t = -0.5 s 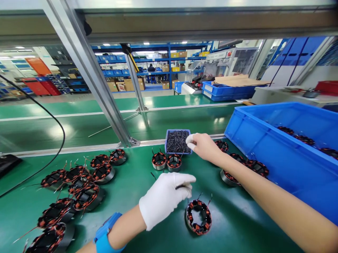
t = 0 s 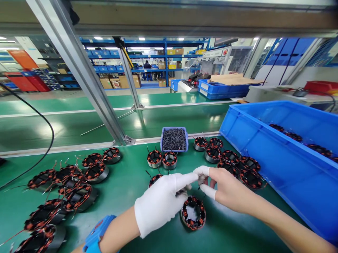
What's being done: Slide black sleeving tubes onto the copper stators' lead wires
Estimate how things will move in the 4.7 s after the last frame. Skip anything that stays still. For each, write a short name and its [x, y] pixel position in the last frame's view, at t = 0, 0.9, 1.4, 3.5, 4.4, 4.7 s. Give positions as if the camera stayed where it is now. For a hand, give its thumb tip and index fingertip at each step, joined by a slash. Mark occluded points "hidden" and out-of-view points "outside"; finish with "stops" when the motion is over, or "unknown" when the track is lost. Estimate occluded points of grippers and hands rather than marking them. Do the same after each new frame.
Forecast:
left hand: [183, 193]/[200, 179] [183, 190]/[189, 166] [181, 189]/[192, 167] unknown
right hand: [207, 187]/[198, 185] [200, 191]/[198, 190] [202, 190]/[191, 181] unknown

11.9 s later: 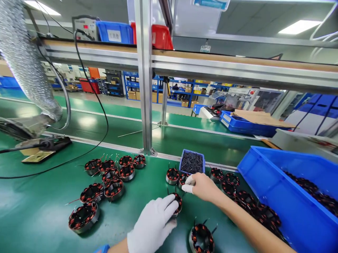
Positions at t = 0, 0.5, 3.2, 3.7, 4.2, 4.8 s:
copper-wound stator: [175, 204] [173, 201] [174, 183] stops
copper-wound stator: hidden hidden hidden [188, 250] outside [204, 251]
right hand: [184, 188]/[184, 188] [207, 199]/[201, 192] [215, 191]/[208, 187] [194, 164]/[196, 162] [205, 169]/[203, 170] outside/[205, 241]

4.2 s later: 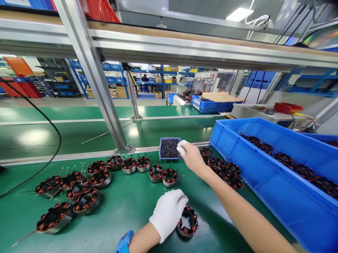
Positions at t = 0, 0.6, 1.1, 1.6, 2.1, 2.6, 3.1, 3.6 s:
left hand: [184, 196]/[184, 203] [192, 229]/[196, 229] [171, 233]/[175, 222] [192, 240]/[193, 204] [191, 242]/[188, 201] [191, 242]/[188, 201] [191, 239]/[189, 197] [186, 238]/[188, 196]
right hand: [181, 150]/[180, 151] [198, 217]/[189, 209] [199, 208]/[192, 202] [192, 198]/[191, 199] [193, 189]/[192, 186] [194, 190]/[193, 187] [189, 196]/[189, 193] [196, 199]/[190, 194]

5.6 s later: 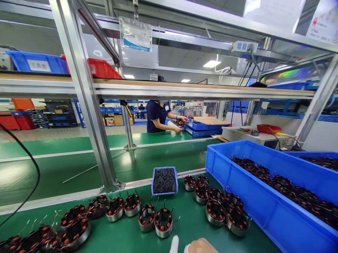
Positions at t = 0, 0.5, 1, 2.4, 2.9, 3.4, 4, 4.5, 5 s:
copper-wound stator: [216, 213] [216, 213] [216, 213] [216, 213] [216, 213] [216, 213] [216, 213] [210, 240] outside

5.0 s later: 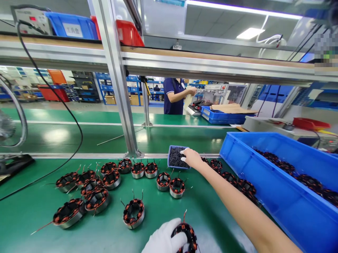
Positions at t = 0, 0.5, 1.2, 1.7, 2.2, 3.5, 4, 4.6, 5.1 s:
left hand: [175, 249]/[186, 236] [187, 222]/[187, 232] [192, 239]/[193, 228] [192, 236]/[194, 228] [192, 235]/[194, 230] outside/[188, 213] outside/[178, 202] [180, 220]/[183, 216] unknown
right hand: [183, 158]/[181, 153] [184, 154]/[182, 154] [198, 205]/[190, 202] [194, 209]/[187, 205] [192, 210]/[183, 207] [192, 218]/[197, 223] [187, 224]/[194, 229] [188, 220]/[185, 212] unknown

